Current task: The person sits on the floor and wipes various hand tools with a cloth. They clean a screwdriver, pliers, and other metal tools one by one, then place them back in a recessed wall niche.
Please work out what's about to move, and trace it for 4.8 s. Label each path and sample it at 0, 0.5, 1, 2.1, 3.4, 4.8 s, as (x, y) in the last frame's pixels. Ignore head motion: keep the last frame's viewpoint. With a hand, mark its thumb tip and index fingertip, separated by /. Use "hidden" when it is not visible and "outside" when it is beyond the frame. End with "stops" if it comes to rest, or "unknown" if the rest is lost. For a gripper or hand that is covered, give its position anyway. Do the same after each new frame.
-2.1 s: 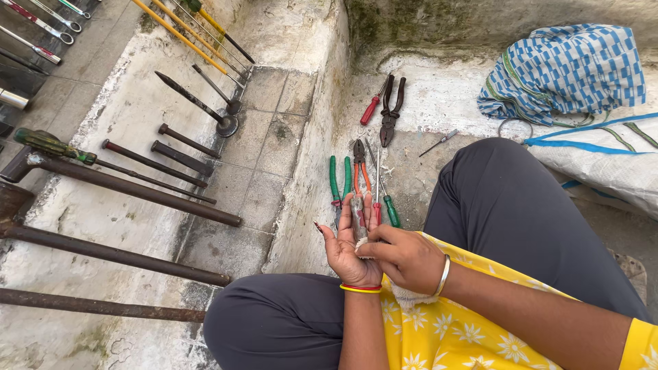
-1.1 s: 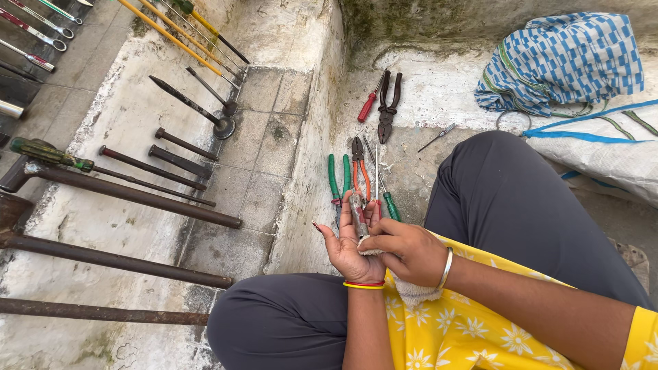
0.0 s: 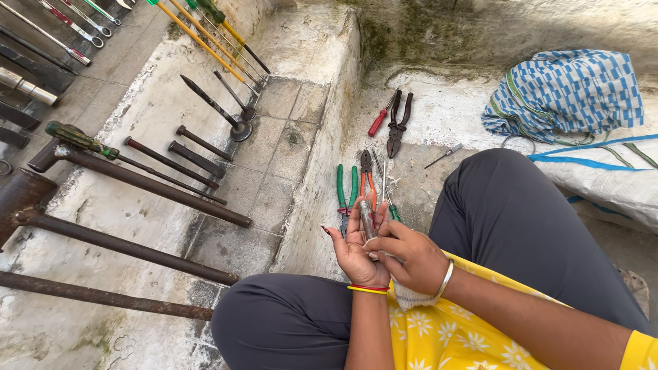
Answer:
metal tubular socket wrench: (368, 223) (367, 223) (366, 225) (364, 227) (388, 237) (361, 218)
off-white wiping cloth: (409, 294) (416, 294) (418, 290) (421, 287) hidden (404, 271)
left hand: (326, 229)/(361, 200) (346, 218)/(356, 196) (355, 220)/(358, 201) (327, 227)/(350, 202) (371, 222)/(373, 225) (355, 210)/(365, 211)
right hand: (381, 258)/(369, 249) (384, 262)/(373, 254) (384, 259)/(374, 250) (387, 260)/(376, 253) (386, 211)/(395, 216) (381, 209)/(370, 219)

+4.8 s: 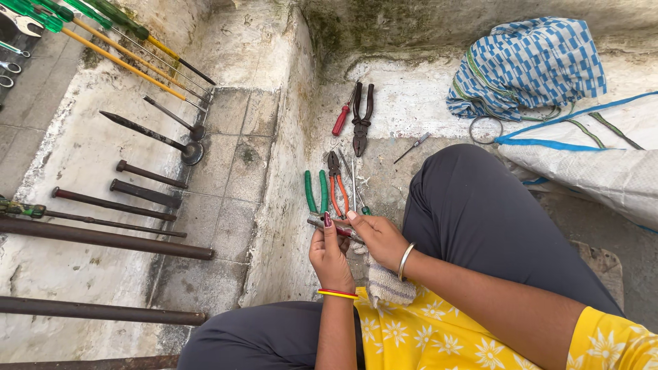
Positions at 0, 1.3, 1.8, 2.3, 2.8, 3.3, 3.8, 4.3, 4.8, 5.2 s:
metal tubular socket wrench: (334, 229) (356, 241) (357, 240) (358, 242) (359, 244) (349, 230) (353, 241) (336, 259) (279, 246) (210, 217)
off-white wiping cloth: (386, 280) (381, 250) (380, 246) (381, 250) (376, 234) (383, 260) (387, 266) (389, 302) (371, 310) (338, 234)
left hand: (326, 223)/(337, 221) (326, 222)/(346, 200) (326, 225)/(347, 207) (347, 220)/(346, 202) (340, 222)/(354, 203) (347, 221)/(338, 202) (320, 230)/(342, 206) (299, 252)/(325, 225) (256, 233)/(267, 218) (213, 202)/(204, 198)
right hand: (353, 218)/(345, 228) (365, 221)/(347, 209) (363, 215)/(346, 205) (364, 221)/(348, 210) (368, 229)/(356, 216) (359, 229)/(350, 212) (362, 236)/(348, 226) (360, 275)/(339, 270) (323, 290)/(309, 284) (281, 216)/(272, 205)

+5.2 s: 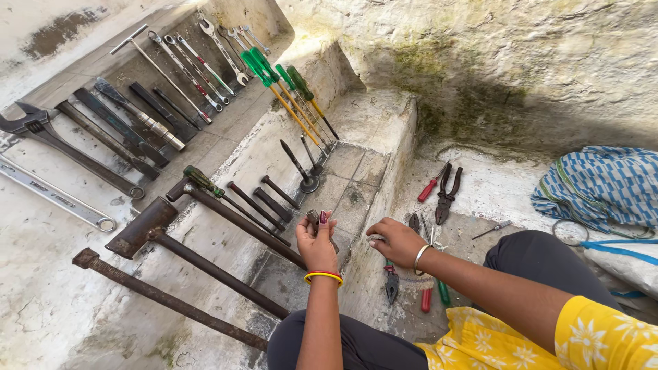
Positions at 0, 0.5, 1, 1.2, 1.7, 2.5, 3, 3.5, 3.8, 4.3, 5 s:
metal tubular socket wrench: (320, 228) (304, 210) (299, 189) stops
off-white wiping cloth: (411, 275) (392, 265) (392, 265) (392, 265) (392, 265) (392, 265) (392, 265) (399, 246) (429, 215) (444, 236) (431, 248)
long red-handled screwdriver: (428, 282) (428, 282) (428, 282) (428, 282) (428, 282) (428, 282) (428, 282) (428, 282) (428, 282) (426, 271) (425, 237)
left hand: (323, 219)/(316, 214) (314, 215)/(301, 208) (349, 236)/(310, 221) (351, 234)/(310, 220) (354, 232)/(311, 219) (355, 229)/(311, 217) (399, 252)/(377, 215) (389, 265)/(384, 249) (397, 240)/(388, 232) (430, 283)/(418, 284) (423, 261)/(423, 264)
right hand: (373, 244)/(367, 233) (317, 214)/(315, 208) (302, 197)/(302, 187) (297, 195)/(297, 185) (296, 195)/(298, 187) (303, 196)/(304, 184) (423, 224)/(421, 220) (403, 289)/(395, 252) (427, 229)/(438, 216) (442, 238)/(463, 233) (427, 251)/(432, 239)

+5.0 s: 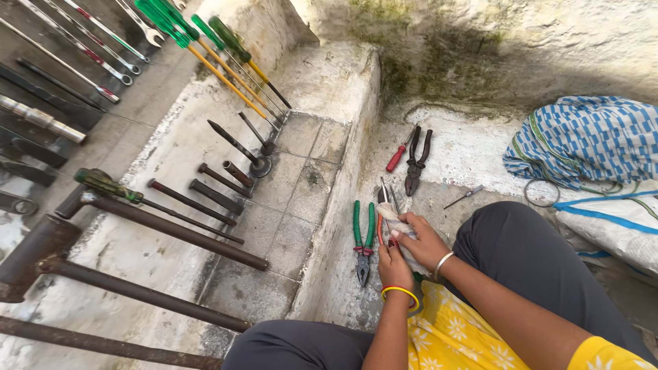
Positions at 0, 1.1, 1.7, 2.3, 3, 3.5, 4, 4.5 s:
off-white wiping cloth: (399, 232) (441, 223) (438, 225) (430, 233) (406, 252) (424, 242) (442, 231) (429, 225)
long red-handled screwdriver: (392, 221) (414, 272) (408, 268) (404, 265) (400, 253) (395, 259) (409, 267) (399, 257)
left hand: (392, 244)/(392, 245) (394, 253)/(391, 266) (387, 258)/(386, 265) (378, 254)/(378, 265) (376, 252)/(375, 261) (370, 252)/(369, 261) (384, 257)/(383, 268) (376, 251)/(376, 261)
right hand: (396, 234)/(400, 219) (433, 210)/(430, 205) (432, 212)/(430, 207) (421, 223)/(420, 218) (397, 243)/(396, 233) (419, 227)/(418, 222) (435, 217)/(432, 215) (429, 208)/(425, 204)

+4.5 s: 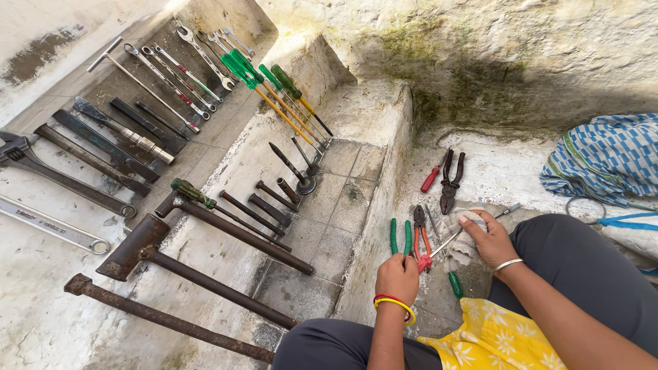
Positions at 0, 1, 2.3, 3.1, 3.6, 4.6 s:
off-white wiping cloth: (462, 236) (437, 263) (459, 232) (444, 259) (468, 242) (457, 237)
left hand: (410, 258)/(410, 269) (415, 259)/(413, 267) (414, 260)/(415, 273) (422, 267)/(418, 273) (433, 278)/(422, 276) (425, 269)/(415, 270)
right hand: (462, 221)/(458, 218) (432, 250)/(428, 244) (463, 223)/(460, 216) (437, 252)/(433, 242) (461, 232)/(463, 222) (455, 241)/(452, 224)

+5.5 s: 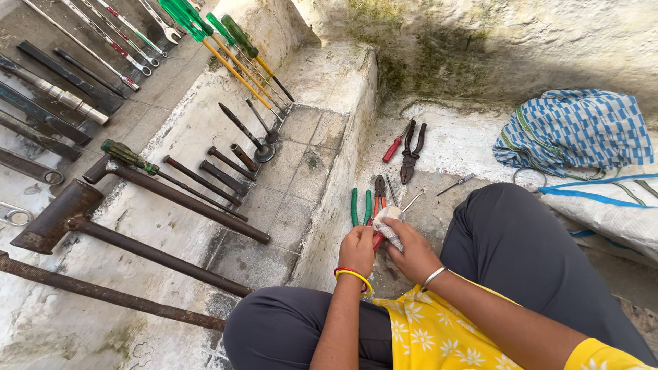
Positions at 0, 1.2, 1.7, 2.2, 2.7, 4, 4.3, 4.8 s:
off-white wiping cloth: (389, 226) (404, 227) (398, 272) (400, 268) (410, 236) (380, 231) (384, 231) (378, 236)
long red-handled screwdriver: (385, 230) (390, 206) (362, 236) (373, 231) (347, 223) (368, 210) (373, 212) (366, 216)
left hand: (369, 228)/(374, 236) (386, 223)/(380, 215) (349, 207)/(360, 219) (371, 221)/(383, 225) (348, 217)/(361, 216) (344, 217)/(372, 196) (351, 220)/(378, 201) (337, 215)/(362, 195)
right hand: (390, 245)/(385, 219) (396, 235)/(403, 216) (379, 270)/(373, 257) (383, 250)/(378, 249) (412, 221)/(406, 218) (377, 243)/(372, 218) (382, 240)/(372, 218) (375, 244)/(369, 221)

